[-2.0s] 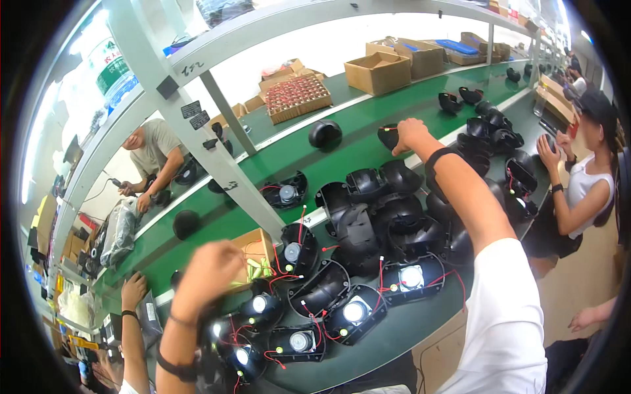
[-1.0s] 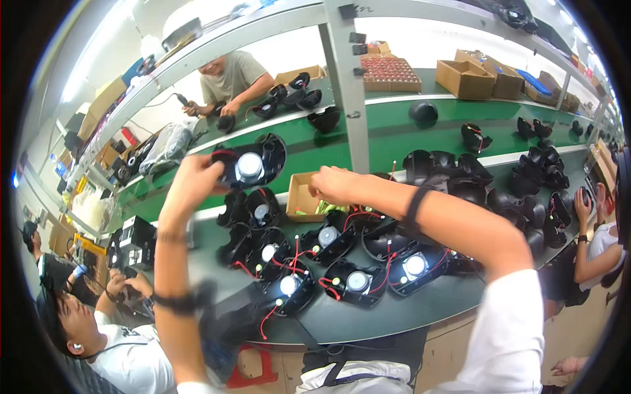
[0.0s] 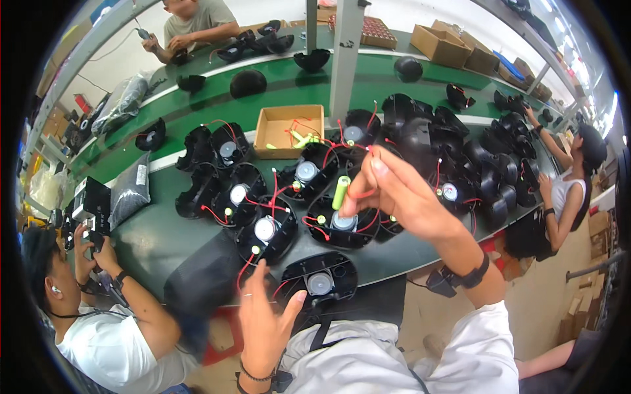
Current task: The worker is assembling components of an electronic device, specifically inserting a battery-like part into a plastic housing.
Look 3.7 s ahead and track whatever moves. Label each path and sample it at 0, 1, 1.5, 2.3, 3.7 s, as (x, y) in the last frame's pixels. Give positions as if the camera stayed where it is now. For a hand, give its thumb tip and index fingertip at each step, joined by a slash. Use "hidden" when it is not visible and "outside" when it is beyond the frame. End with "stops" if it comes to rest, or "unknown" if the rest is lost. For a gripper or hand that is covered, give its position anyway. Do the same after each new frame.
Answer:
green battery with red wire: (341, 192) (370, 264) (353, 269) (353, 295) (326, 310)
left hand: (295, 294)/(262, 263) (319, 319)/(278, 281) (310, 298)/(269, 266) (335, 334)/(267, 302) (340, 311)/(300, 275)
right hand: (376, 162)/(364, 185) (375, 271)/(380, 248) (358, 272)/(355, 256) (362, 294)/(363, 280) (331, 317)/(330, 309)

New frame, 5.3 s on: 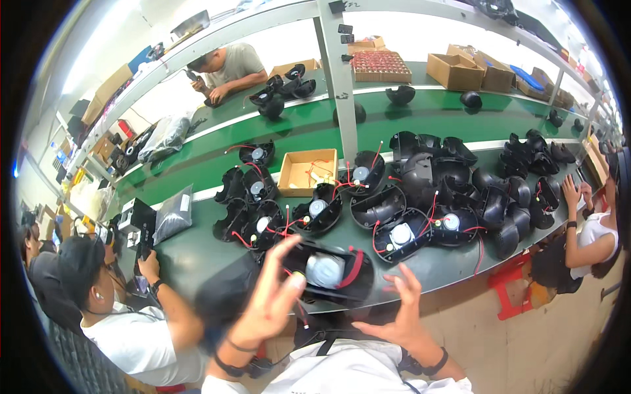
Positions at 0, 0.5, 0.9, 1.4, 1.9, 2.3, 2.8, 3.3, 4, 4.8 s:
black speaker housing: (327, 271) (313, 203) (280, 199) (295, 200) (282, 201) (293, 135) (357, 119) (327, 125) stops
black speaker housing: hidden (342, 258) (343, 262) (362, 278) (368, 282) (350, 290) (344, 282) (344, 273) (354, 252) (354, 252)
black speaker housing: (257, 154) (257, 154) (257, 154) (257, 154) (257, 154) (257, 154) (257, 154) (257, 154) (284, 131) (260, 123)
left hand: (308, 279)/(301, 242) (288, 193)/(296, 180) (275, 189)/(276, 181) (275, 182)/(282, 170) (271, 182)/(277, 171) (266, 121)/(266, 119) (332, 112)/(335, 114) (296, 127)/(287, 123) (273, 116)/(266, 119) (246, 108)/(235, 118)
right hand: (353, 322)/(388, 275) (332, 287)/(343, 255) (338, 293)/(347, 271) (346, 308)/(363, 293) (368, 320)/(379, 301) (350, 317)/(360, 297) (338, 312)/(351, 293) (341, 305)/(351, 279) (356, 283)/(373, 259) (357, 283)/(377, 255)

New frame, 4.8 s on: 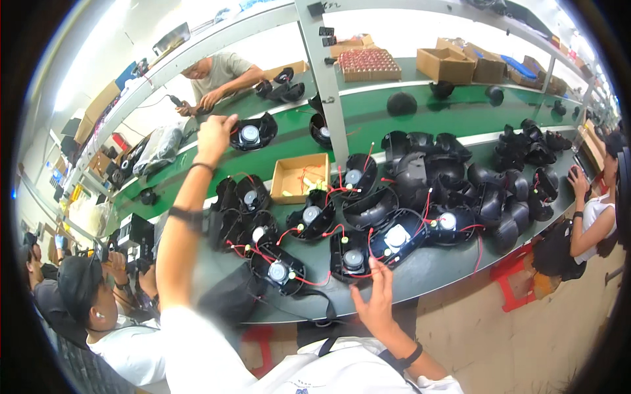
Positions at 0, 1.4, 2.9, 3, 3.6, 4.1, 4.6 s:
black speaker housing: (252, 133) (307, 295) (290, 310) (287, 311) (308, 309) (311, 309) (283, 317)
green battery with red wire: hidden hidden (330, 282) (325, 289) (288, 325) (293, 327) (395, 247)
left hand: (240, 118)/(230, 127) (308, 319)/(281, 281) (287, 324)/(255, 296) (303, 333)/(253, 303) (316, 332)/(272, 300) (318, 332)/(277, 301) (292, 336)/(269, 299)
right hand: (356, 287)/(375, 259) (309, 184)/(313, 162) (323, 281)/(323, 268) (324, 288)/(325, 275) (301, 336)/(297, 322) (308, 337)/(299, 327) (308, 344)/(291, 314)

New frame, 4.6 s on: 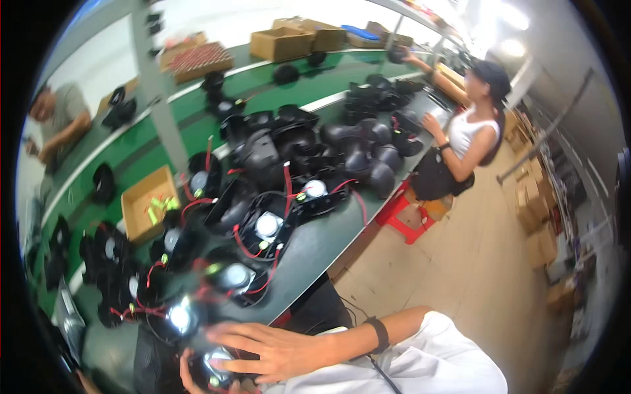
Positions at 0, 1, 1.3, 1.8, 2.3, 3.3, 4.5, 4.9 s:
black speaker housing: (215, 366) (353, 90) (330, 105) (339, 106) stops
black speaker housing: (104, 183) (104, 183) (104, 183) (104, 183) (133, 156) (131, 306) (245, 330) (240, 331)
green battery with red wire: (280, 236) (348, 83) (328, 101) (343, 89) (343, 89) hidden hidden hidden
green battery with red wire: hidden hidden hidden hidden hidden hidden (138, 184) (146, 151)
left hand: (238, 379)/(189, 353) (208, 356)/(207, 343) (232, 341)/(212, 328) (224, 330)/(225, 332) (138, 159)/(120, 171) (165, 353)/(99, 300) (257, 357)/(202, 331) (250, 354)/(198, 329)
right hand: (259, 378)/(220, 361) (345, 95)/(363, 87) (322, 114)/(339, 97) (359, 122)/(363, 105) (326, 247)/(330, 249) (316, 246)/(317, 244) (142, 193)/(138, 184) (134, 163)/(143, 147)

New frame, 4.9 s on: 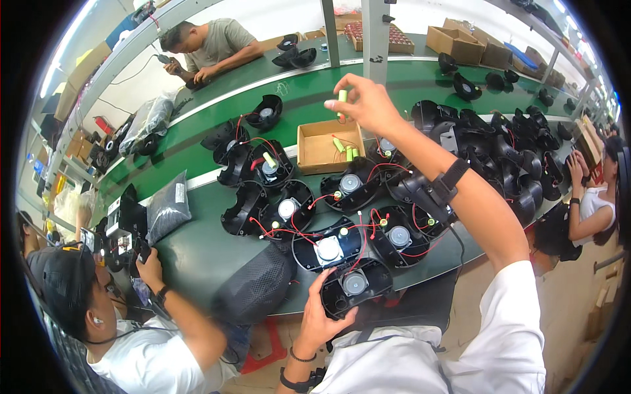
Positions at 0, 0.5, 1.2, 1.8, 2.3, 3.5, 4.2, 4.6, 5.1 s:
black speaker housing: (356, 287) (356, 283) (355, 285) (361, 286) (361, 284) (397, 84) stops
black speaker housing: (264, 112) (264, 112) (264, 112) hidden hidden (288, 100) (326, 87) (268, 64) (299, 268)
green battery with red wire: (342, 100) (396, 238) (384, 281) (361, 303) (357, 304) hidden hidden hidden hidden
left hand: (356, 310)/(325, 270) (357, 305)/(324, 267) (359, 305)/(327, 268) (367, 309)/(331, 269) (365, 309)/(331, 269) (332, 98)/(321, 79) (336, 95)/(314, 97) (280, 82)/(237, 64) (313, 304)/(268, 250)
right hand: (329, 106)/(338, 96) (403, 240)/(391, 230) (390, 279)/(384, 265) (366, 312)/(369, 298) (365, 313)/(360, 302) (417, 296)/(421, 281) (454, 270)/(454, 261) (339, 133)/(333, 129) (326, 131)/(322, 124)

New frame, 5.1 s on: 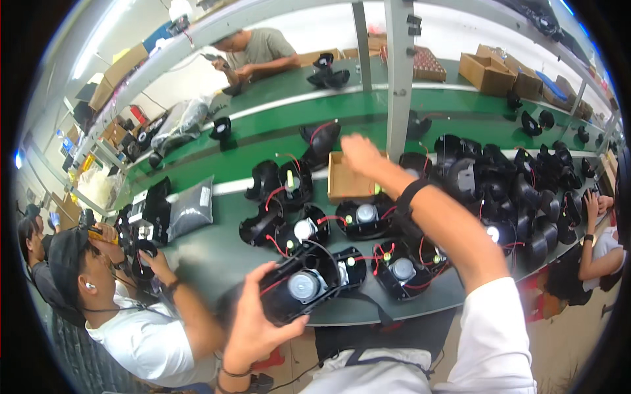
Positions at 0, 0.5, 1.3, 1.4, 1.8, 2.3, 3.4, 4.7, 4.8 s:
black speaker housing: (301, 286) (341, 300) (349, 310) (349, 311) (347, 310) (354, 312) (291, 122) (303, 106) (303, 106)
black speaker housing: (319, 141) (319, 141) (319, 141) (319, 141) (319, 141) (319, 141) (319, 141) (315, 131) (312, 126)
green battery with red wire: hidden (388, 280) (367, 334) (367, 335) (364, 335) (370, 338) hidden hidden hidden
green battery with red wire: hidden (373, 189) (373, 189) (373, 189) (373, 189) (373, 189) (373, 189) (357, 162) (359, 162)
left hand: (306, 320)/(273, 265) (341, 328)/(307, 274) (330, 281)/(367, 282) (332, 281)/(368, 282) (335, 282)/(370, 285) (344, 282)/(375, 287) (286, 123)/(288, 126) (311, 117)/(303, 127) (299, 111)/(293, 120)
right hand: (348, 156)/(345, 147) (394, 287)/(384, 271) (387, 343)/(379, 335) (385, 344)/(377, 336) (380, 347)/(376, 339) (384, 347)/(381, 340) (453, 310)/(460, 293) (360, 172)/(366, 154) (359, 170)/(364, 156)

